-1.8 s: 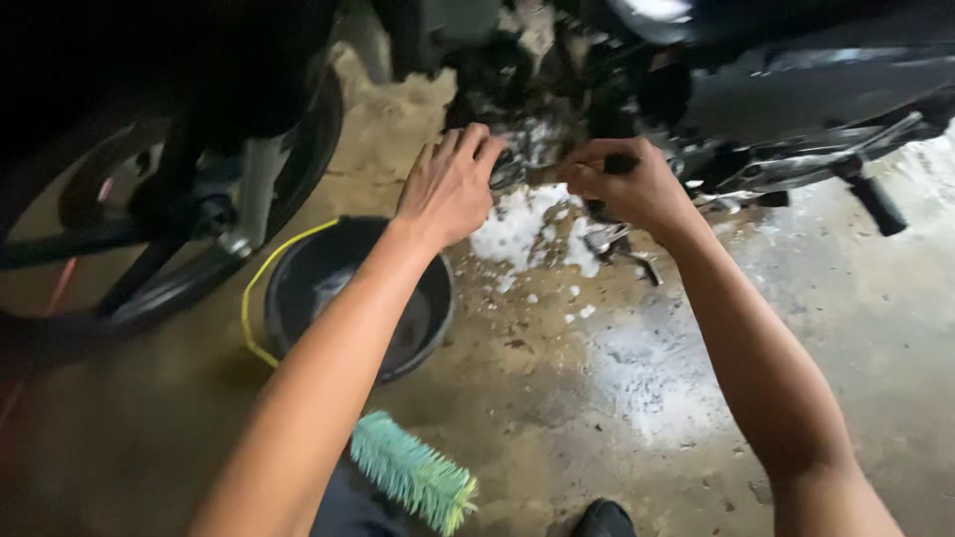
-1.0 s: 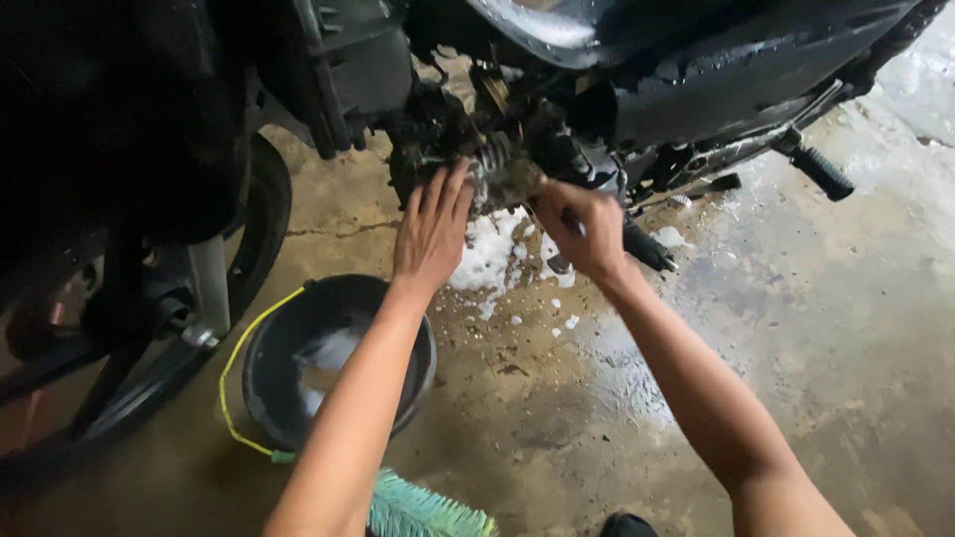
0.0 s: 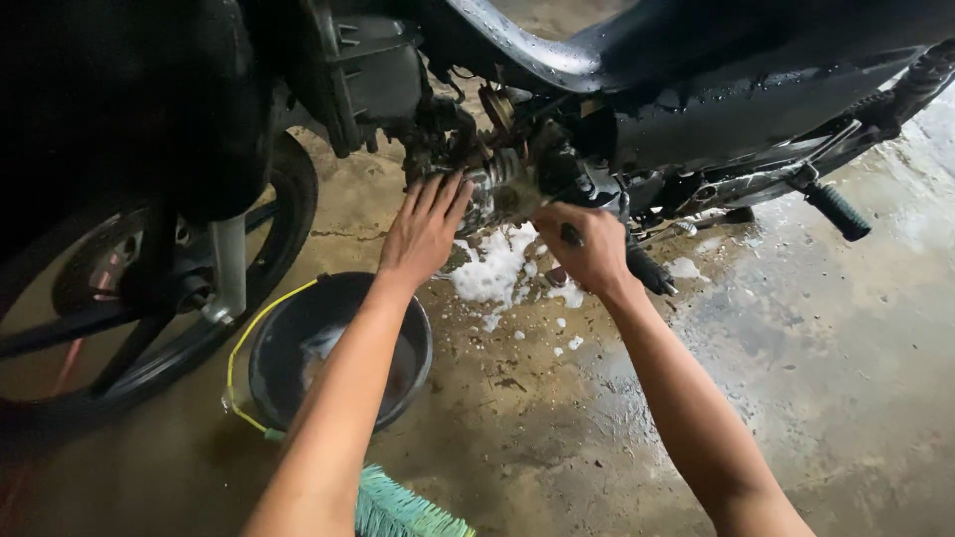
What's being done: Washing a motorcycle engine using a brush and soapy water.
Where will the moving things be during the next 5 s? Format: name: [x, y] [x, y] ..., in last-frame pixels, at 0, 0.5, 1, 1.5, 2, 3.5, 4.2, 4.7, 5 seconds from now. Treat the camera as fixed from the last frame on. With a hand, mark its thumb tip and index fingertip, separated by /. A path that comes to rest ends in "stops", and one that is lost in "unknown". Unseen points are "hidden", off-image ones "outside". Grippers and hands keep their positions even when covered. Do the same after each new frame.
small black-handled paintbrush: [546, 218] [543, 212] [541, 208] [542, 192] [542, 193] [541, 211] [571, 169] [576, 144] [593, 134]
left hand: [457, 214]/[468, 185] [444, 213]/[465, 174] [440, 218]/[458, 175] [439, 220]/[459, 175] [439, 220]/[459, 175] [435, 218]/[461, 178] [454, 214]/[472, 174] [485, 169]/[485, 113] [484, 169]/[488, 118]
right hand: [543, 226]/[538, 221] [535, 226]/[541, 224] [530, 220]/[534, 211] [534, 204]/[529, 200] [529, 209]/[535, 200] [536, 212]/[530, 194] [554, 170]/[559, 166] [566, 159]/[553, 135] [577, 131]/[575, 107]

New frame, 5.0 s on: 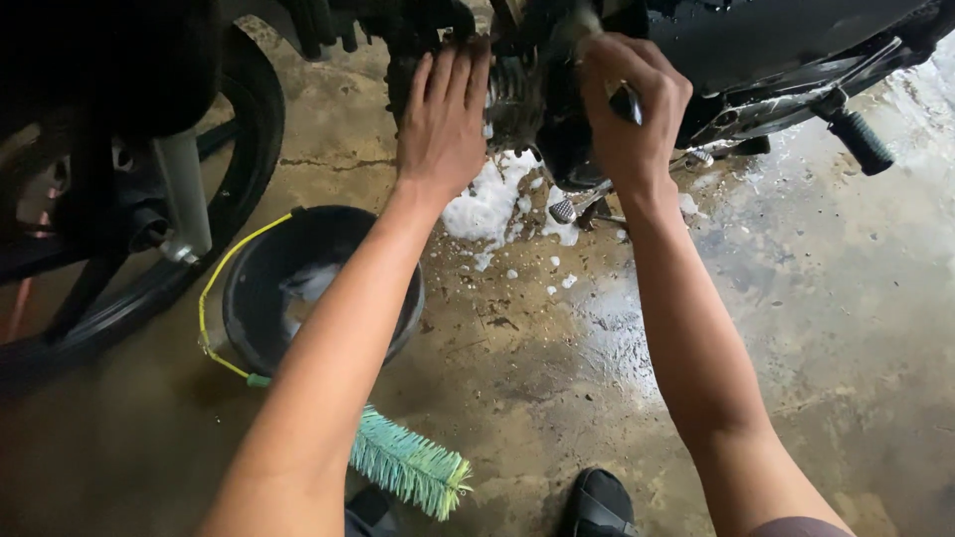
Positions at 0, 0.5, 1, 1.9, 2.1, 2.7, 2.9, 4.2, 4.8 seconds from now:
small black-handled paintbrush: [604, 70] [586, 76] [576, 81] [569, 100] [566, 95] [566, 103] [560, 112] [386, 275] [409, 283]
left hand: [474, 112]/[480, 49] [462, 114]/[476, 49] [463, 113]/[478, 48] [466, 117]/[480, 49] [466, 122]/[480, 52] [465, 118]/[482, 52] [467, 117]/[487, 50] [334, 293]/[328, 297] [334, 280]/[328, 283]
right hand: [585, 66]/[586, 35] [572, 76]/[573, 43] [565, 89]/[565, 53] [555, 107]/[544, 78] [557, 107]/[547, 81] [556, 107]/[549, 84] [548, 118]/[543, 95] [374, 278]/[390, 280] [404, 283]/[421, 283]

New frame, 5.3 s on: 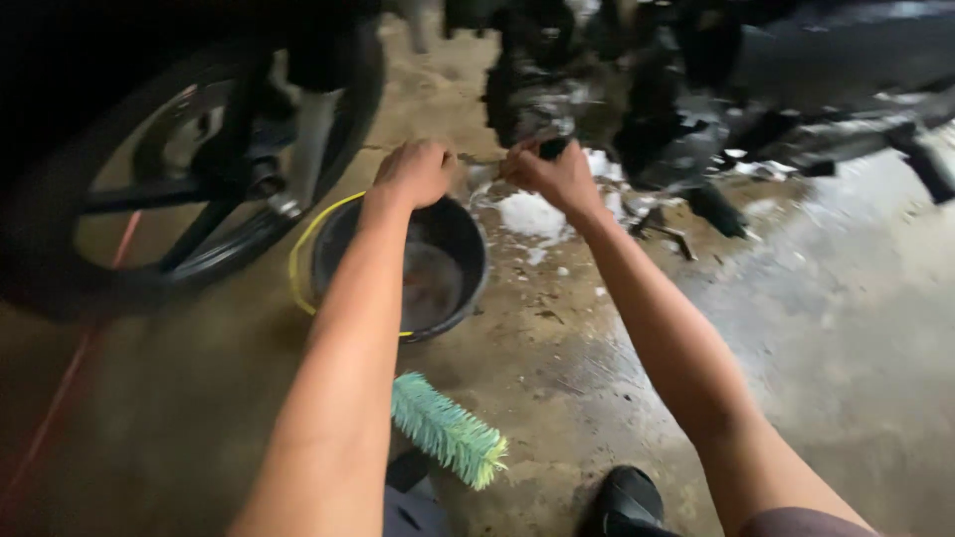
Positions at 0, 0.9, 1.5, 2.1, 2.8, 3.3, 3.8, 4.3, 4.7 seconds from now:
small black-handled paintbrush: [519, 163] [708, 52] [717, 36] [691, 56] [671, 76] [669, 73] [659, 84] [647, 68] [663, 59]
left hand: [449, 159]/[443, 175] [552, 113]/[560, 40] [552, 103]/[562, 39] [552, 106]/[567, 36] [549, 109]/[566, 36] [544, 110]/[565, 37] [543, 107]/[563, 35] [545, 114]/[562, 36] [540, 107]/[568, 34]
right hand: [509, 154]/[513, 158] [700, 59]/[698, 34] [710, 42]/[705, 8] [684, 65]/[680, 37] [658, 91]/[655, 60] [659, 85]/[656, 67] [651, 97]/[647, 72] [637, 79]/[627, 62] [656, 73]/[654, 37]

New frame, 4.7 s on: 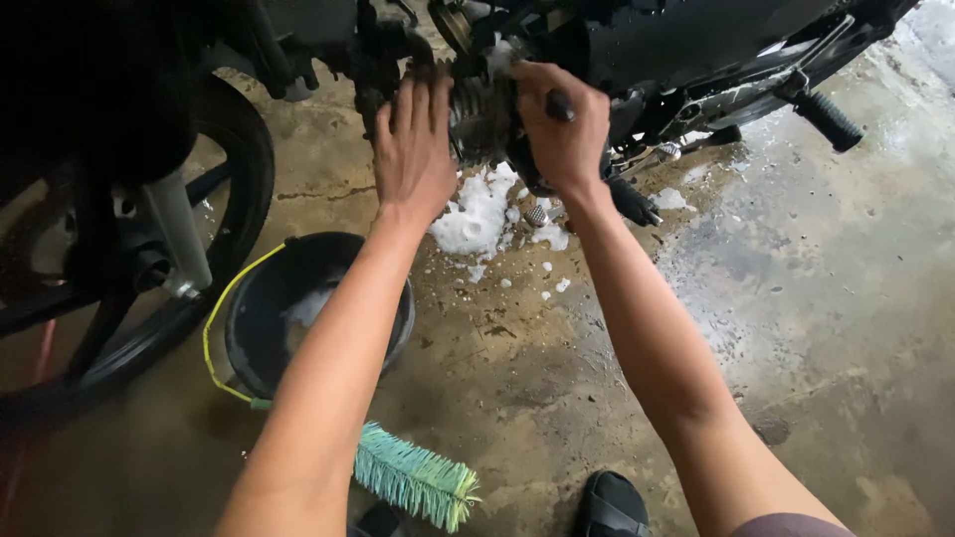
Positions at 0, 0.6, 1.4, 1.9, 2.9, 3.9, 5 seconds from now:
small black-handled paintbrush: [530, 82] [524, 79] [515, 94] [526, 85] [536, 85] [535, 91] [516, 98]
left hand: [431, 140]/[436, 68] [439, 158]/[439, 102] [439, 159]/[443, 102] [443, 159]/[445, 98] [437, 151]/[447, 100] [447, 162]/[450, 96] [439, 156]/[449, 96]
right hand: [528, 95]/[514, 63] [518, 87]/[508, 66] [509, 97]/[497, 86] [521, 89]/[507, 64] [527, 85]/[520, 65] [535, 98]/[519, 88] [513, 107]/[495, 94]

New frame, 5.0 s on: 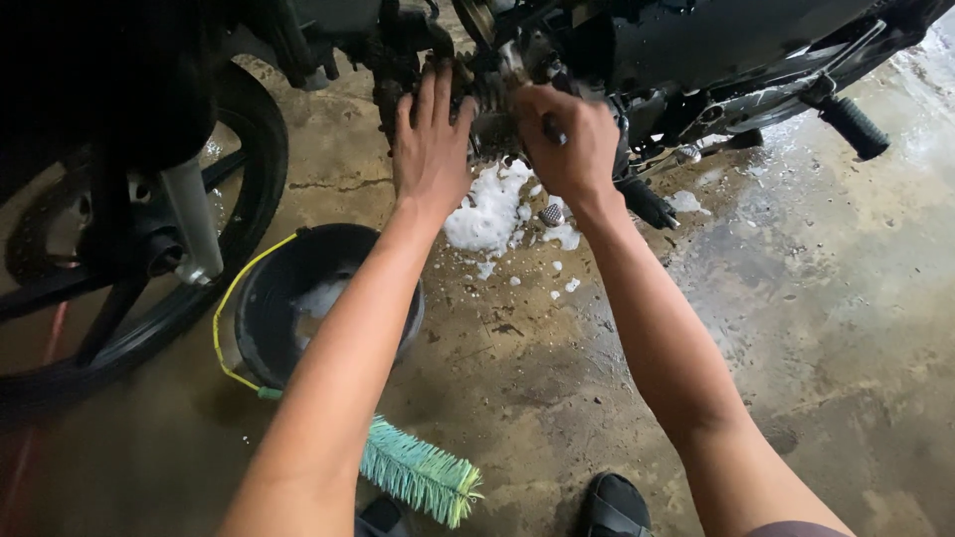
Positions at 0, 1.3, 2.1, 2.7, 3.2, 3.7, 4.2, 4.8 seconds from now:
small black-handled paintbrush: [533, 98] [540, 93] [540, 95] [559, 78] [548, 81] [526, 118] [498, 147] [506, 136]
right hand: [530, 107]/[513, 94] [531, 107]/[519, 96] [540, 115]/[522, 94] [541, 74]/[537, 61] [542, 85]/[529, 69] [522, 128]/[506, 112] [504, 151]/[484, 131] [506, 143]/[489, 125]

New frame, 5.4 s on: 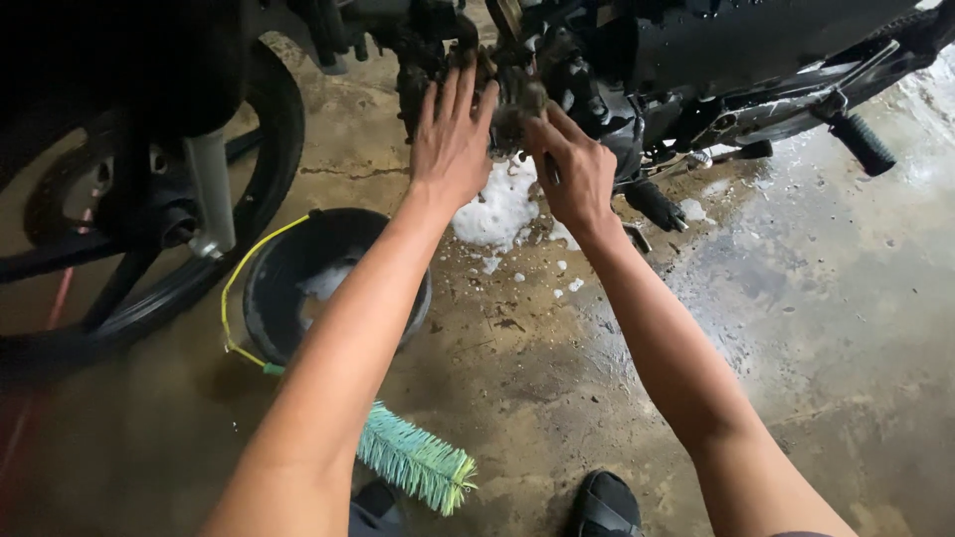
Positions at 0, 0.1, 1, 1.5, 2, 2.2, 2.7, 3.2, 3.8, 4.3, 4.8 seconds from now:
small black-handled paintbrush: [542, 137] [539, 150] [410, 223] [382, 254] [373, 255] [388, 253] [389, 253] [451, 185] [618, 86] [572, 88] [575, 89]
left hand: [472, 150]/[488, 81] [467, 147]/[489, 79] [373, 246]/[349, 241] [341, 272]/[331, 277] [329, 275]/[325, 278] [331, 276]/[324, 279] [352, 267]/[344, 267] [408, 206]/[393, 196] [479, 140]/[508, 96] [482, 142]/[494, 71] [479, 127]/[497, 70]
right hand: [536, 137]/[525, 122] [543, 154]/[524, 143] [407, 232]/[399, 232] [374, 264]/[394, 248] [362, 253]/[360, 254] [397, 254]/[403, 244] [380, 262]/[395, 260] [446, 182]/[451, 187] [622, 82]/[604, 80] [569, 109]/[553, 78] [572, 107]/[557, 77]

